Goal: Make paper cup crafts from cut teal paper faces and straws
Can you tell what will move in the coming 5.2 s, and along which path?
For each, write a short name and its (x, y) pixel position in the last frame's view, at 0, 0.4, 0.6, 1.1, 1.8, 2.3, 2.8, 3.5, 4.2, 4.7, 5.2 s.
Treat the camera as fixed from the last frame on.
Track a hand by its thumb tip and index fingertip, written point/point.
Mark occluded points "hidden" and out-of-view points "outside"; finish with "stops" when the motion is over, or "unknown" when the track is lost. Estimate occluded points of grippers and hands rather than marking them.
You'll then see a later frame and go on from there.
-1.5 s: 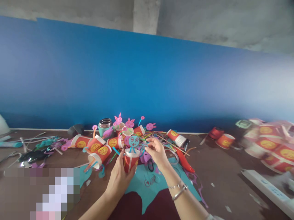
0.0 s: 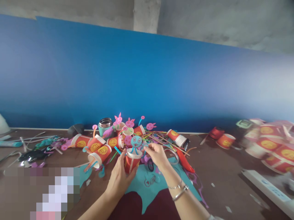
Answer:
red paper cup with teal face and straw arms: (133, 161) (131, 159) (132, 160) (128, 158) stops
white tape roll: (173, 158) (173, 158) (173, 158) (173, 158) (173, 158) (173, 158) (173, 158) (173, 158) (156, 153) (151, 159) (150, 156)
small teal paper cutout: (147, 182) (147, 182) (147, 182) (147, 182) (147, 181) (147, 180) (148, 177) (148, 165) (147, 166) (144, 162) hidden
left hand: (134, 165)/(125, 149) (133, 164)/(124, 148) (133, 164)/(124, 149) (130, 162)/(120, 147) (127, 160)/(117, 147) (139, 170)/(144, 165) (140, 168)/(147, 164) (145, 169)/(148, 165) (147, 164)/(143, 171) (147, 164)/(145, 158) (147, 173)/(152, 161)
right hand: (143, 146)/(144, 150) (145, 144)/(143, 147) (145, 144)/(144, 147) (147, 146)/(144, 139) (149, 183)/(148, 182) (147, 184)/(147, 180) (150, 180)/(145, 175) (150, 163)/(150, 167) (156, 160)/(156, 162) (153, 167)/(151, 167) (153, 166)/(149, 158)

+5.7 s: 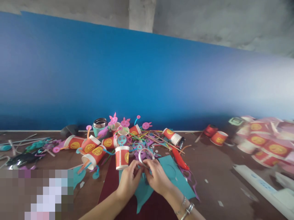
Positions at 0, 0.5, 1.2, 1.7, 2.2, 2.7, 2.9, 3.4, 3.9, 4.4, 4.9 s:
white tape roll: (146, 156) (144, 158) (142, 159) (161, 154) stops
left hand: (141, 168)/(143, 168) (140, 165)/(140, 168) (140, 166)/(139, 169) (138, 159)/(141, 165) (132, 156)/(139, 155) (141, 161)/(145, 167) (142, 161)/(144, 166) (145, 166)/(146, 174) (144, 166)/(143, 174) (144, 164)/(143, 172) (143, 163)/(141, 171)
right hand: (146, 169)/(142, 165) (146, 167)/(139, 166) (148, 160)/(143, 160) (148, 162)/(147, 161) (148, 166)/(147, 164) (149, 164)/(147, 161) (147, 167)/(144, 162) (147, 164)/(147, 169) (146, 168)/(146, 168) (146, 166)/(145, 162) (148, 161)/(147, 159)

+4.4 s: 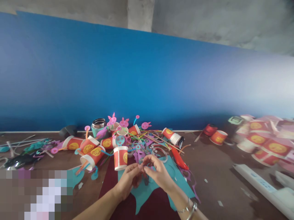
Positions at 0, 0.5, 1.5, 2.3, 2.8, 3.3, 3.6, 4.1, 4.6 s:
small teal paper cutout: (142, 166) (141, 165) (143, 167) (141, 165) (143, 165) (142, 165) (144, 164) (143, 164) (147, 158)
left hand: (143, 164)/(142, 172) (142, 163)/(140, 171) (144, 166)/(142, 174) (142, 166)/(141, 172) (143, 167)/(142, 173) (141, 170)/(141, 175) (141, 166)/(139, 171) (142, 165)/(140, 172) (111, 155)/(108, 158)
right hand: (145, 166)/(144, 162) (147, 161)/(146, 159) (144, 163)/(149, 172) (144, 165)/(142, 168) (148, 162)/(145, 165) (143, 164)/(144, 169) (145, 162)/(145, 168) (144, 162)/(145, 166) (148, 156)/(149, 160)

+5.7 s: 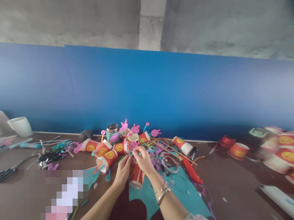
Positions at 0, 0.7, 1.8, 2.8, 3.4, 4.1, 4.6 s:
red paper cup with teal face and straw arms: (137, 175) (140, 175) (145, 173) (143, 178) (144, 180) (145, 169) (136, 160)
small teal paper cutout: (131, 153) (130, 155) (132, 156) (135, 155) (135, 156) (138, 149) (127, 144)
left hand: (133, 157)/(134, 159) (133, 155)/(133, 162) (133, 155)/(136, 158) (137, 155)/(137, 150) (138, 157)/(135, 148) (147, 165)/(141, 151) (137, 156)/(131, 149)
right hand: (134, 150)/(133, 153) (147, 150)/(144, 148) (159, 158)/(160, 161) (149, 159)/(147, 156) (148, 157)/(147, 150) (151, 149)/(153, 145) (163, 186)/(157, 185)

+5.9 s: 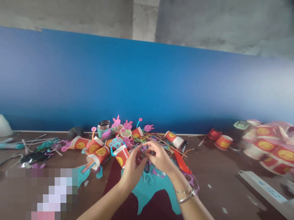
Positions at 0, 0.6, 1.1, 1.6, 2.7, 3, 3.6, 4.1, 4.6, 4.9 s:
white tape roll: hidden hidden (149, 151) (149, 152) hidden hidden (163, 158) stops
left hand: (145, 157)/(142, 146) (145, 153)/(143, 157) (145, 155)/(146, 150) (145, 156)/(145, 154) (137, 149)/(139, 151) (139, 151)/(141, 153) stops
right hand: (147, 154)/(143, 146) (163, 161)/(161, 161) (152, 156)/(150, 156) (151, 157)/(147, 157) (156, 155)/(154, 154) (145, 150)/(144, 151) (145, 151)/(145, 154) (143, 153)/(143, 157) stops

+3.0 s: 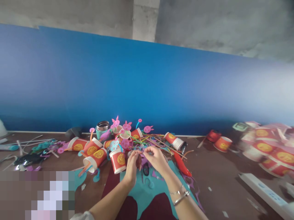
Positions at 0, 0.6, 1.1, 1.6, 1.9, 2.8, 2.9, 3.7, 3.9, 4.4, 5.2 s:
small teal paper cutout: (141, 152) (140, 153) (139, 153) (139, 154) (139, 153) (141, 155) (141, 155) (141, 155) (141, 155) (143, 158) (140, 155)
left hand: (139, 153)/(141, 154) (138, 153)/(139, 153) (138, 154)/(139, 153) (139, 154)/(139, 153) (139, 154)/(140, 153) (141, 154)/(141, 156) (141, 155)/(142, 157) (142, 155)/(142, 157) (141, 155)/(142, 158) (144, 160)/(144, 163) (142, 155)/(141, 160)
right hand: (145, 152)/(144, 153) (145, 153)/(145, 156) (142, 155)/(142, 159) (142, 155)/(141, 159) (141, 155)/(140, 159) (145, 155)/(143, 158) (145, 155)/(143, 158) (146, 156)/(144, 160) (148, 156)/(146, 159) (158, 153)/(155, 155) (159, 154)/(158, 153)

